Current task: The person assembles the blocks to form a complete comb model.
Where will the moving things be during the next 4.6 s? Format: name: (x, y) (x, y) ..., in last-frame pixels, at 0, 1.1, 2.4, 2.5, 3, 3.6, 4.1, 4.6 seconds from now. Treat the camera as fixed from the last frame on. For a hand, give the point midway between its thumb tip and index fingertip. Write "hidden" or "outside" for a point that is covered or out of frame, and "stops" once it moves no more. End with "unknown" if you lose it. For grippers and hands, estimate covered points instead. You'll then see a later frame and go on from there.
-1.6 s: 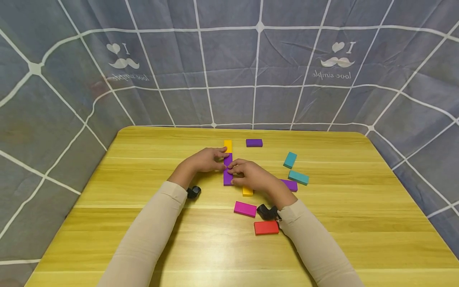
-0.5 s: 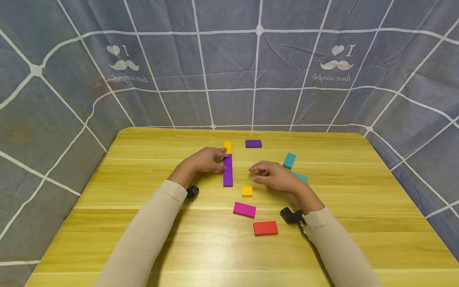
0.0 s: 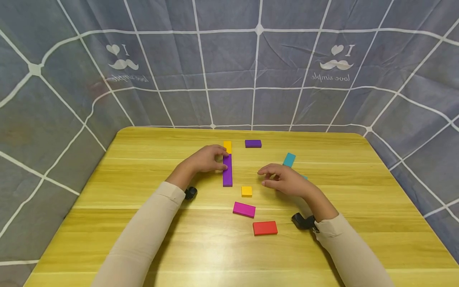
left hand: (225, 163) (223, 176) stops
right hand: (259, 179) (247, 188) (243, 193) stops

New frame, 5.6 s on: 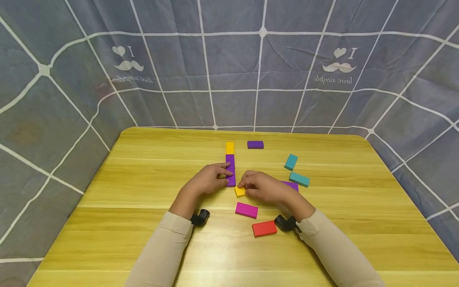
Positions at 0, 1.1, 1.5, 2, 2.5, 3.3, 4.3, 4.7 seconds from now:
red rectangular block: (265, 229) (256, 232) (253, 234) (250, 236) (245, 238) stops

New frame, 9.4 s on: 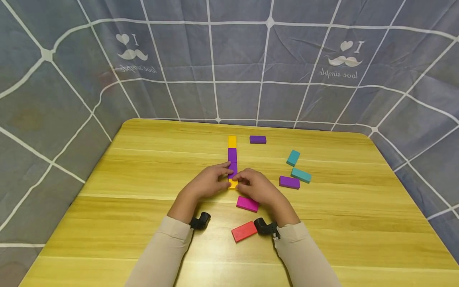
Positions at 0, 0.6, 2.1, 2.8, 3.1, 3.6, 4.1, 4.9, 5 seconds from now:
magenta rectangular block: (248, 203) (248, 203) (248, 203) (247, 204) (246, 204) (244, 203) (242, 203) stops
right hand: (232, 185) (238, 185) (236, 196) (241, 201) (241, 200) (241, 197) (240, 199) (239, 203) (237, 202)

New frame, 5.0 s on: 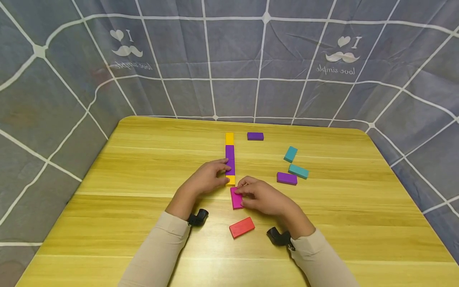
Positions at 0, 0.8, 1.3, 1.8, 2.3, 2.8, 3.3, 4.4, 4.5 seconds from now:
right hand: (235, 199) (230, 198) (228, 198) (228, 198) (228, 198) (228, 198) (232, 198) (239, 227) (239, 227)

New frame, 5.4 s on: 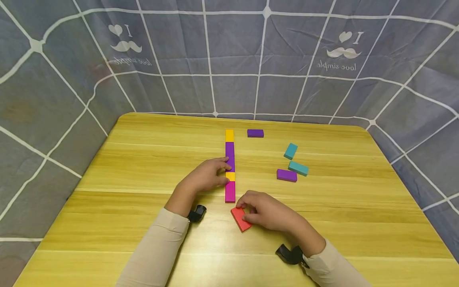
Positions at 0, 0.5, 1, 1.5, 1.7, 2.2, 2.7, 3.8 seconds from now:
red rectangular block: (241, 218) (239, 219) (236, 217) (234, 215) stops
right hand: (237, 214) (236, 217) (233, 220) (230, 219) (229, 219) (228, 217) (227, 217) (239, 187)

